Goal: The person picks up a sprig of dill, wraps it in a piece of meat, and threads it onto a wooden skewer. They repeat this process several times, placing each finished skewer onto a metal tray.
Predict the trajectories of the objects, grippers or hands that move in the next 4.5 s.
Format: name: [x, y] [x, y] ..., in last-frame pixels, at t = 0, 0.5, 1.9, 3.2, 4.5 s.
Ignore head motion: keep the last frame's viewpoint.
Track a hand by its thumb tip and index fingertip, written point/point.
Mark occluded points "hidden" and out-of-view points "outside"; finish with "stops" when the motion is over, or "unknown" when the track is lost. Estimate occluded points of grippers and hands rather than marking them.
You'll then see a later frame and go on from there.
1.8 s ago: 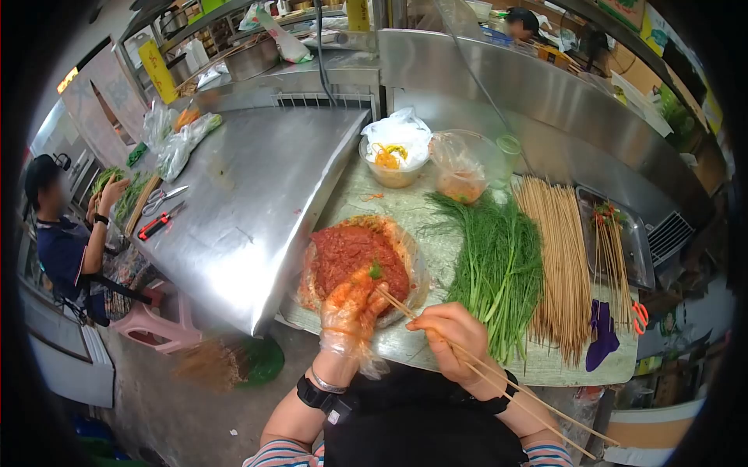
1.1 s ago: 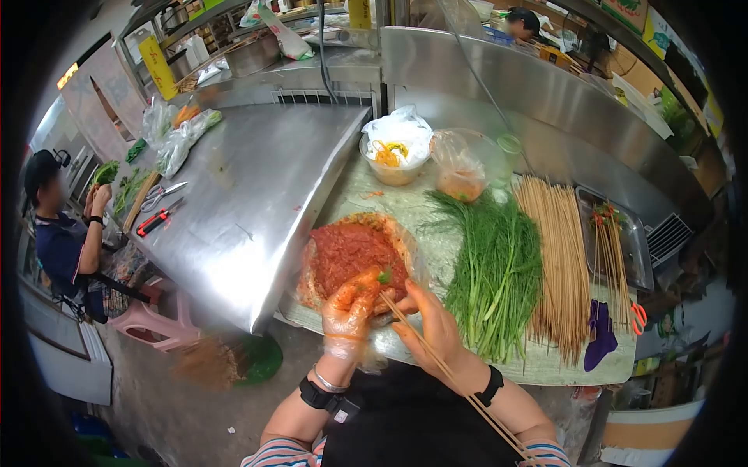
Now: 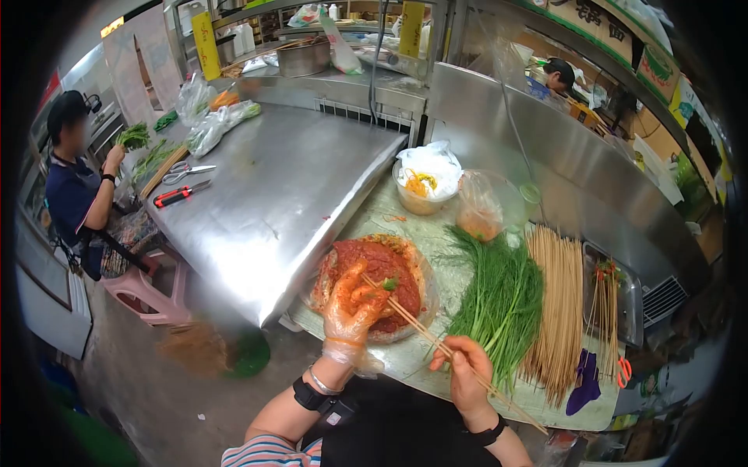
pair of wooden skewers: [450, 351] [515, 344] hidden hidden hidden
dill sprig: hidden hidden hidden [444, 324] [448, 353]
left hand: [379, 298]/[363, 268] [343, 275]/[351, 251] [374, 307]/[367, 278] [416, 326]/[420, 320] [364, 293]/[368, 283]
right hand: [450, 359]/[443, 342] [533, 351]/[523, 342] [570, 292]/[572, 282] [464, 333]/[472, 319] [456, 358]/[461, 352]

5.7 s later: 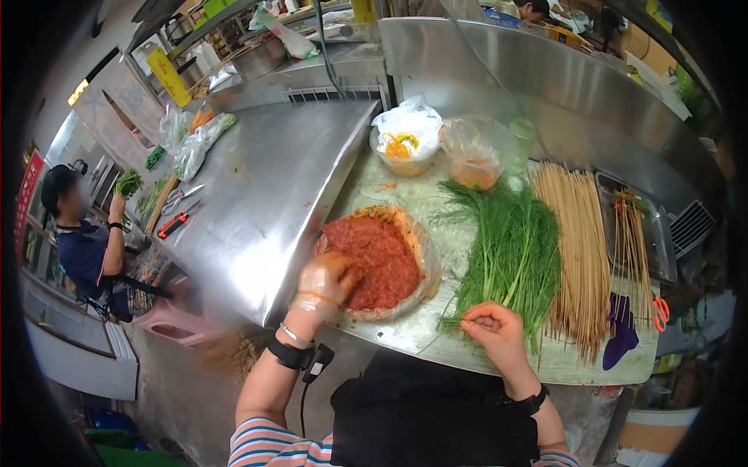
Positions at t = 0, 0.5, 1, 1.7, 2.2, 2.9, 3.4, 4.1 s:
dill sprig: [453, 322] [407, 301] [419, 295] [417, 291] [413, 266] [420, 283] [402, 278] [405, 280]
piece of marinated meat: [349, 274] [390, 292] [408, 303] [406, 301] [408, 278] [410, 292] [394, 290] [397, 292]
pair of wooden skewers: hidden hidden hidden hidden [546, 260] [522, 281] [530, 291] [552, 243]
left hand: [353, 276]/[356, 264] [390, 298]/[400, 280] [401, 301]/[409, 286] [400, 294]/[405, 281] [395, 285]/[395, 265] [403, 293]/[410, 277] [382, 290]/[387, 276] [388, 289]/[393, 273]
right hand: [465, 327]/[469, 318] [427, 306]/[427, 298] [534, 255]/[536, 250] [590, 261]/[593, 268] [575, 240]/[569, 244] [512, 265]/[490, 273] [537, 255]/[521, 277] [559, 250]/[558, 246]

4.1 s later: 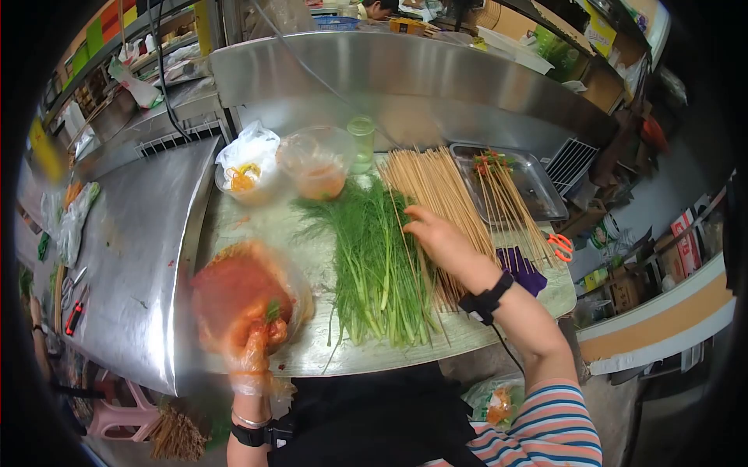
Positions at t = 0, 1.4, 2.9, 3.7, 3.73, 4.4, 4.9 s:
dill sprig: [272, 311] [254, 294] [283, 311] [282, 311] [281, 310] [255, 296] [256, 299]
piece of marinated meat: [270, 325] [254, 308] [276, 323] [277, 324] [276, 322] [258, 310] [259, 313]
pair of wooden skewers: [409, 228] [372, 289] [371, 269] [387, 253] [391, 256] [392, 365] [374, 382]
left hand: [260, 324]/[260, 308] [241, 317]/[239, 299] [269, 332]/[270, 311] [266, 328]/[272, 312] [263, 327]/[269, 311] [242, 315]/[248, 297] [242, 319]/[245, 302]
right hand: [418, 232]/[416, 228] [371, 287]/[366, 283] [343, 264]/[330, 282] [328, 266]/[323, 284] [331, 266]/[325, 284] [310, 351]/[305, 340] [287, 355]/[286, 347]

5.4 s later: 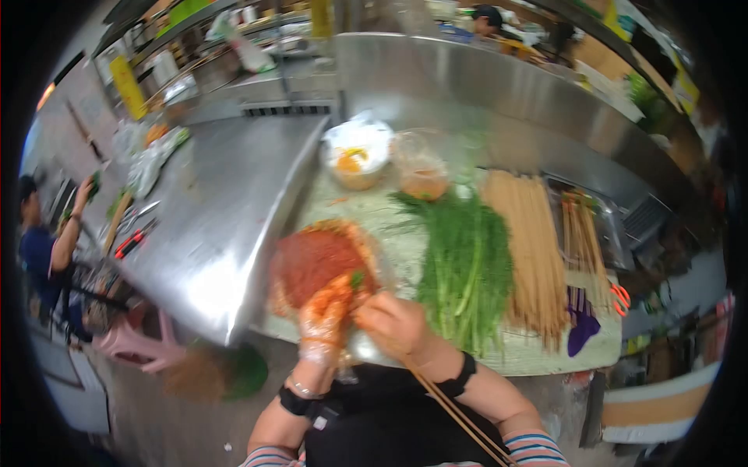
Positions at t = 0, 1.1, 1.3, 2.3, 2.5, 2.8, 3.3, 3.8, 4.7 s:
dill sprig: [356, 280] [578, 195] [579, 196] hidden hidden hidden hidden hidden hidden
piece of marinated meat: [354, 293] [578, 203] [583, 199] hidden hidden hidden hidden hidden hidden
pair of wooden skewers: [430, 391] [574, 252] [578, 251] hidden hidden hidden hidden hidden hidden
bunch of meat and dill skewers: [582, 236] [582, 236] [590, 242] [604, 241] [602, 242] [605, 252] stops
dill sprig: hidden hidden hidden hidden hidden hidden hidden [472, 249] [476, 282]
left hand: [340, 297]/[339, 282] [307, 276]/[292, 249] [308, 278]/[294, 251] [310, 273]/[295, 251] [309, 275]/[295, 252] [308, 274]/[297, 254] [313, 275]/[307, 257] [314, 273]/[313, 259] [455, 297]/[454, 283]
right hand: [358, 322]/[359, 314] [599, 242]/[590, 238] [592, 246]/[590, 244] [611, 288]/[619, 277] [609, 277]/[621, 266] [517, 265]/[517, 260] [432, 259]/[443, 256] [473, 239]/[473, 241] [509, 267]/[506, 254]

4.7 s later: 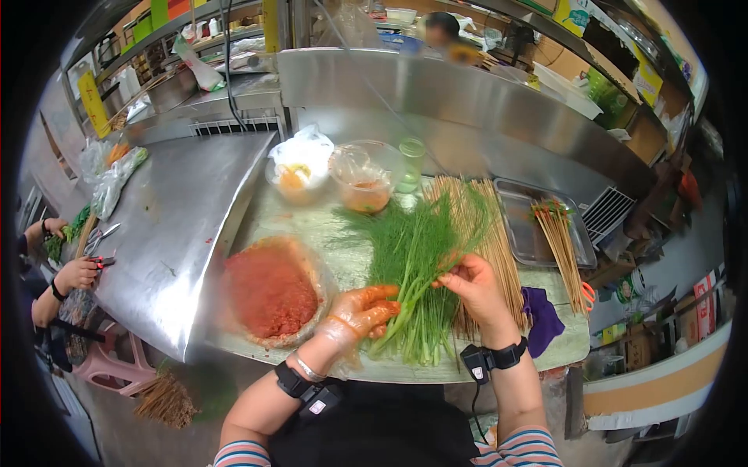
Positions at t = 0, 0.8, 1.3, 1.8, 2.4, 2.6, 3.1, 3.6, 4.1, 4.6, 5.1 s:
dill sprig: [411, 292] [291, 232] [363, 313] [371, 311] [340, 313] [344, 319] [352, 332] [343, 340] [333, 327] [337, 328] [331, 324]
long dill stalk: [456, 251] [436, 252] hidden hidden [443, 262] stops
left hand: [391, 308]/[393, 294] [307, 293]/[315, 280] [346, 337]/[343, 322] [352, 338]/[349, 332] [331, 339]/[344, 343] [331, 341]/[346, 342] [308, 319]/[315, 311] [345, 360]/[348, 353] [316, 322]/[324, 318] [314, 329]/[314, 322] [316, 331]/[315, 318]
right hand: [443, 276]/[441, 263] [456, 254]/[453, 256] [386, 308]/[380, 300] [402, 285]/[406, 283] [366, 315]/[353, 302] [364, 317]/[352, 303] [361, 314]/[358, 308] [345, 326]/[344, 320] [342, 332]/[339, 326] [353, 331]/[341, 312] [340, 324]/[338, 315]

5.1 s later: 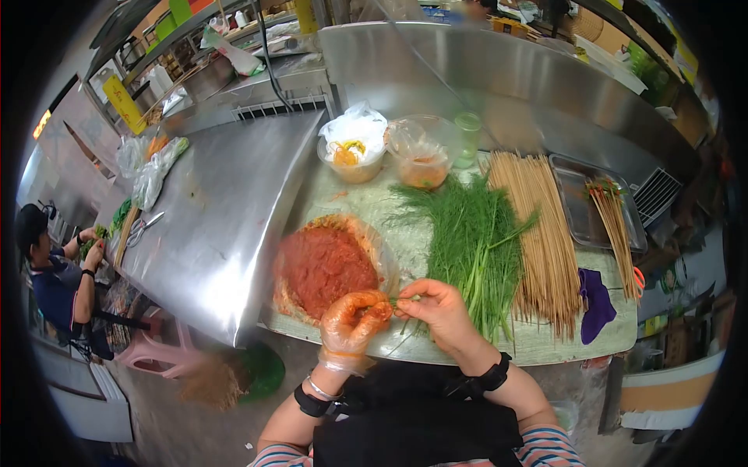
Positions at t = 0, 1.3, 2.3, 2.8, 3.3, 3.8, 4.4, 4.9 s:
dill sprig: [394, 305] [405, 316] [408, 317] [405, 318] [354, 314] [357, 306] [356, 283] [345, 281]
piece of marinated meat: hidden [295, 271] [317, 273] [322, 274] [343, 298] [355, 310] [349, 294] [338, 293]
left hand: [378, 312]/[377, 298] [301, 268]/[303, 275] [313, 283]/[320, 264] [316, 276]/[321, 264] [340, 296]/[348, 288] [361, 314]/[367, 293] [339, 295]/[347, 280] [332, 289]/[338, 274]
right hand: [404, 305]/[401, 295] [419, 318]/[420, 312] [419, 319]/[420, 314] [417, 320]/[418, 313] [374, 316]/[372, 307] [372, 305]/[373, 299] [559, 235]/[566, 233] [568, 230]/[571, 235]

